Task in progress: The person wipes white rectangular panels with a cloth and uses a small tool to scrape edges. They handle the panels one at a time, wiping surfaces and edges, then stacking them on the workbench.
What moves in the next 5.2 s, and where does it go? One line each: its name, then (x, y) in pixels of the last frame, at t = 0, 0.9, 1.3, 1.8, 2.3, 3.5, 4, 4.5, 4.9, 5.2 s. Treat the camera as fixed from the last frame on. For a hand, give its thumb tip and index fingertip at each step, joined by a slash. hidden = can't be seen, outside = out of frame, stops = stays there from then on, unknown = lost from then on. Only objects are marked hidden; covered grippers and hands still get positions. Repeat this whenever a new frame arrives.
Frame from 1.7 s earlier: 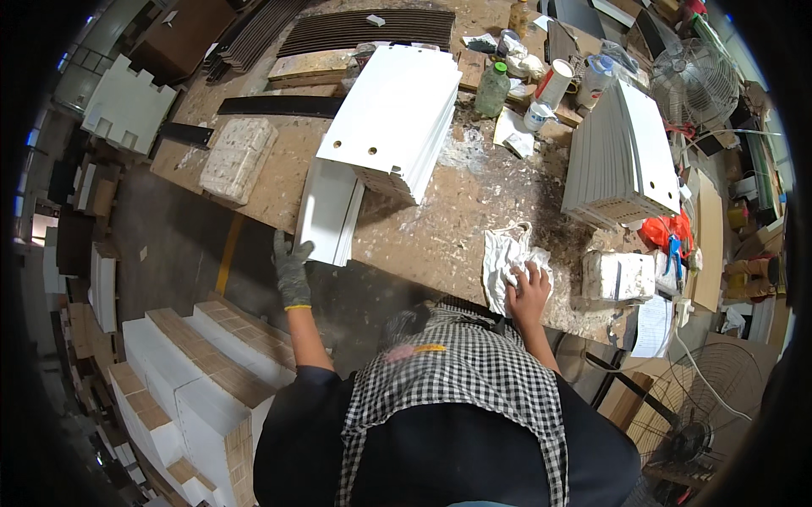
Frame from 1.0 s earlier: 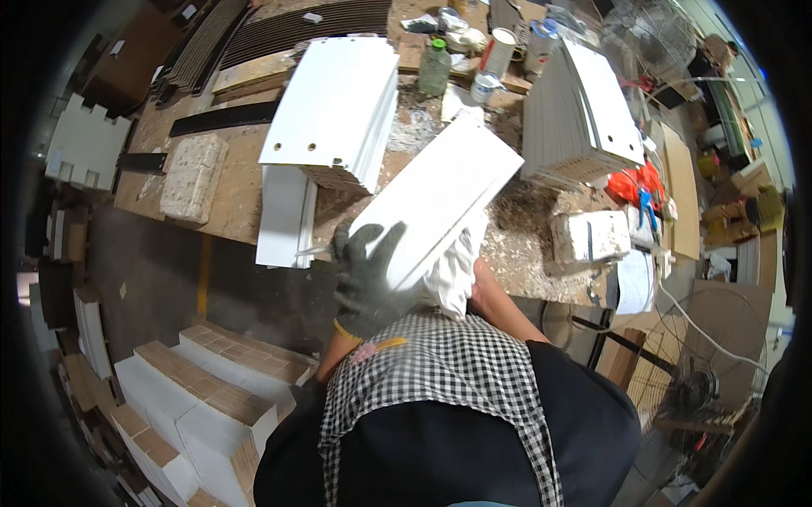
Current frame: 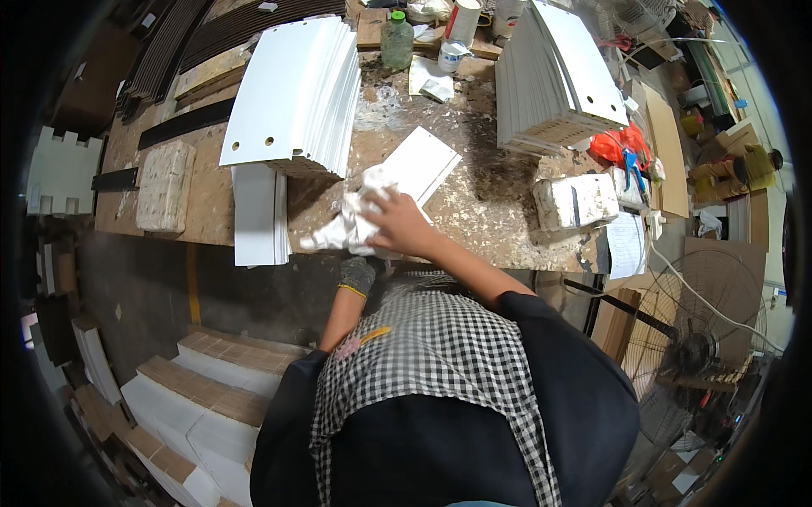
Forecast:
white cloth rag: (349, 223) (437, 207) (463, 208) stops
white rectangular panel: (409, 175) (395, 185) (393, 191) stops
small dark scraper blade: (575, 204) (575, 204) (574, 197) (483, 151) (352, 16) (351, 19) (350, 14) stops
left hand: (362, 223)/(376, 219) (373, 236)/(373, 223) (276, 221)/(277, 213) (224, 148)/(230, 132) (231, 149)/(239, 132) (318, 150)/(246, 121) stops
right hand: (373, 239)/(367, 210) (433, 224)/(434, 208) (572, 201)/(583, 198) (493, 156)/(494, 153) (363, 26)/(365, 21) stops

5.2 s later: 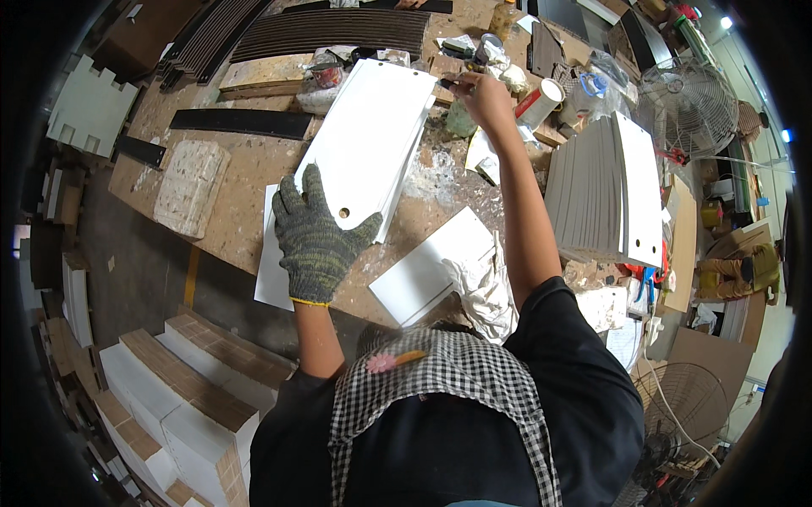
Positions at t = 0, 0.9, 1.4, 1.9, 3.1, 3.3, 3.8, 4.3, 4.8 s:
small dark scraper blade: (449, 82) (446, 87) (445, 87) (441, 89) (435, 95) (436, 97) (437, 95) (432, 105) (434, 109)
right hand: (453, 87)/(451, 78) (452, 94)/(451, 84) (448, 93)/(449, 83) (447, 93)/(446, 85) (440, 99)/(444, 92) (441, 103)/(443, 92) (441, 101)/(444, 92) (439, 110)/(440, 99) (440, 111)/(442, 101)

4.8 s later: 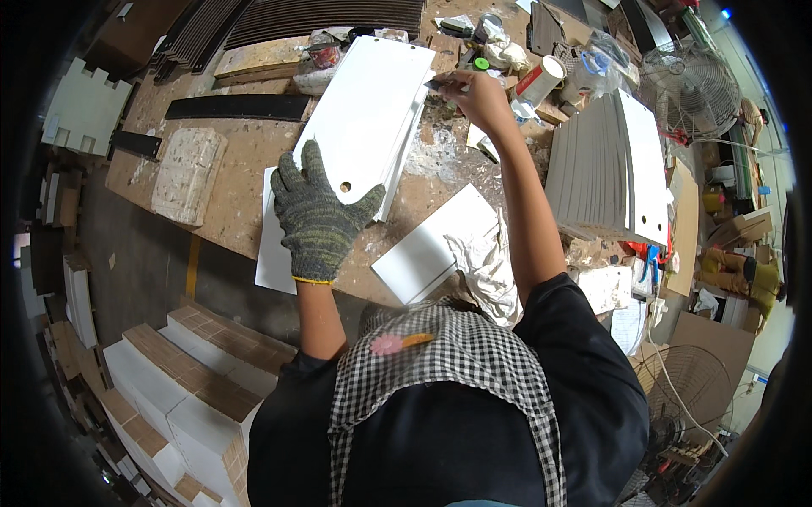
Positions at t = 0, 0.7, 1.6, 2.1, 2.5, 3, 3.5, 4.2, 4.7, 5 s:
small dark scraper blade: (434, 85) (430, 81) (427, 89) (427, 91) (426, 97) (423, 95) (418, 108) (420, 107) (415, 113) (413, 117)
right hand: (440, 87)/(442, 77) (441, 88)/(440, 77) (437, 94)/(437, 86) (435, 98)/(433, 88) (432, 100)/(430, 89) (430, 103)/(431, 92) (426, 112)/(425, 101) (425, 117)/(426, 107) (425, 122)/(421, 108) (423, 124)/(419, 111)

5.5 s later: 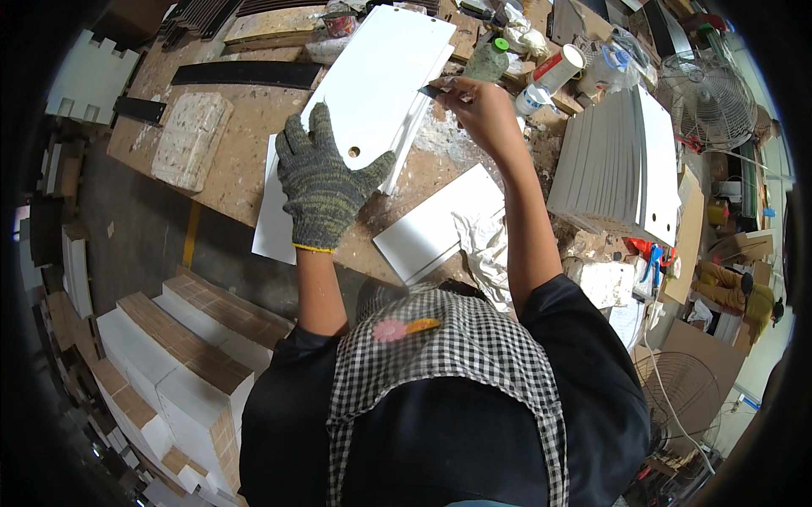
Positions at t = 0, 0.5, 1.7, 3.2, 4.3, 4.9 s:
small dark scraper blade: (430, 91) (427, 97) (421, 107) (459, 42) (511, 193) (521, 198)
left hand: (384, 160)/(316, 108) (385, 160)/(317, 107) (384, 159)/(316, 108) (328, 64)/(342, 43) (380, 257)/(388, 247) (367, 239)/(372, 233)
right hand: (442, 97)/(436, 84) (437, 100)/(431, 85) (435, 112)/(430, 100) (446, 45)/(454, 49) (507, 192)/(512, 197) (506, 194)/(500, 197)

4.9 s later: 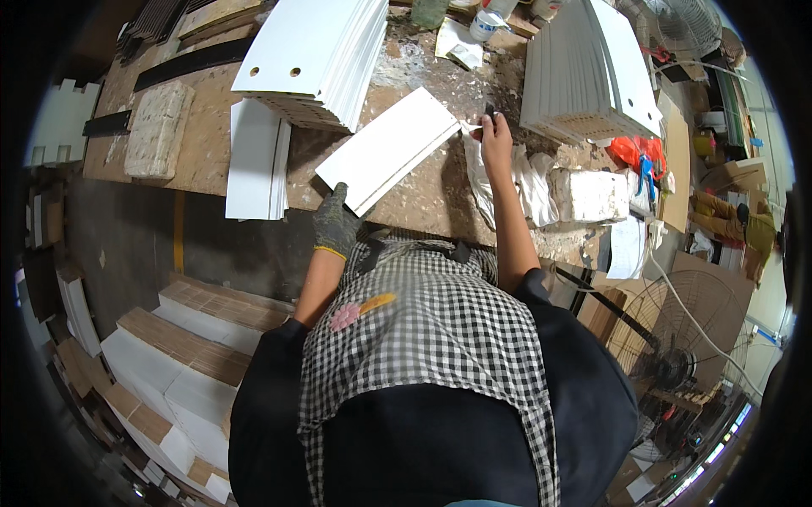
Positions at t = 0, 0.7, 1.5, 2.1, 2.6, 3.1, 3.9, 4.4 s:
white cloth rag: (523, 184) (523, 184) (523, 184) (358, 196) (422, 124) (481, 109) (425, 122) (377, 162)
white rectangular panel: (388, 151) (395, 151) (392, 151) (409, 138) (388, 167) (434, 154) (417, 169) (423, 147)
small dark scraper blade: (490, 113) (458, 138) (587, 182) (597, 194) stops
left hand: (340, 185)/(345, 181) (349, 189)/(355, 188) (351, 193)/(358, 189) (363, 194)/(364, 187) (373, 190)/(369, 185) (386, 201)/(387, 180) (361, 197)/(365, 192) (340, 190)/(358, 180)
right hand: (476, 117)/(471, 122) (462, 141)/(459, 132) (581, 176)/(591, 176) (367, 195)/(353, 180) (438, 110)/(441, 102) (507, 85)/(492, 85) (433, 124)/(429, 106) (382, 174)/(376, 144)

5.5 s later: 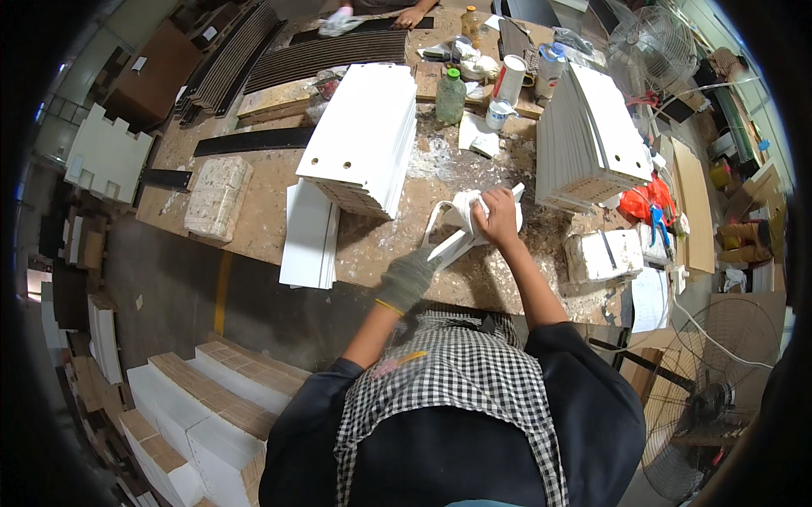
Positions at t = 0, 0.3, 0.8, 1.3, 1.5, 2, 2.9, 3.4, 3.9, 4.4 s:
white cloth rag: (467, 215) (518, 214) (502, 248) stops
white rectangular panel: (464, 233) (421, 260) (341, 134) (353, 128) (357, 124) (368, 116) stops
small dark scraper blade: (609, 250) (609, 250) (609, 250) (609, 250) (609, 250) (609, 250) (605, 247) (601, 254) (460, 123) (426, 67)
left hand: (436, 260)/(432, 248) (371, 271)/(370, 255) (274, 176)/(282, 169) (296, 177)/(306, 172) (307, 176)/(303, 185) (303, 124)/(315, 116) (343, 114)/(307, 118) (348, 117)/(312, 111) (382, 136)/(341, 104) (383, 145)/(345, 113)
right hand: (473, 204)/(481, 203) (534, 203)/(535, 207) (469, 201)/(471, 184) (398, 55)/(407, 71) (394, 52)/(403, 72) (421, 109)/(424, 103) (602, 255)/(613, 253) (601, 265)/(607, 260) (473, 138)/(455, 118) (437, 74)/(434, 67)

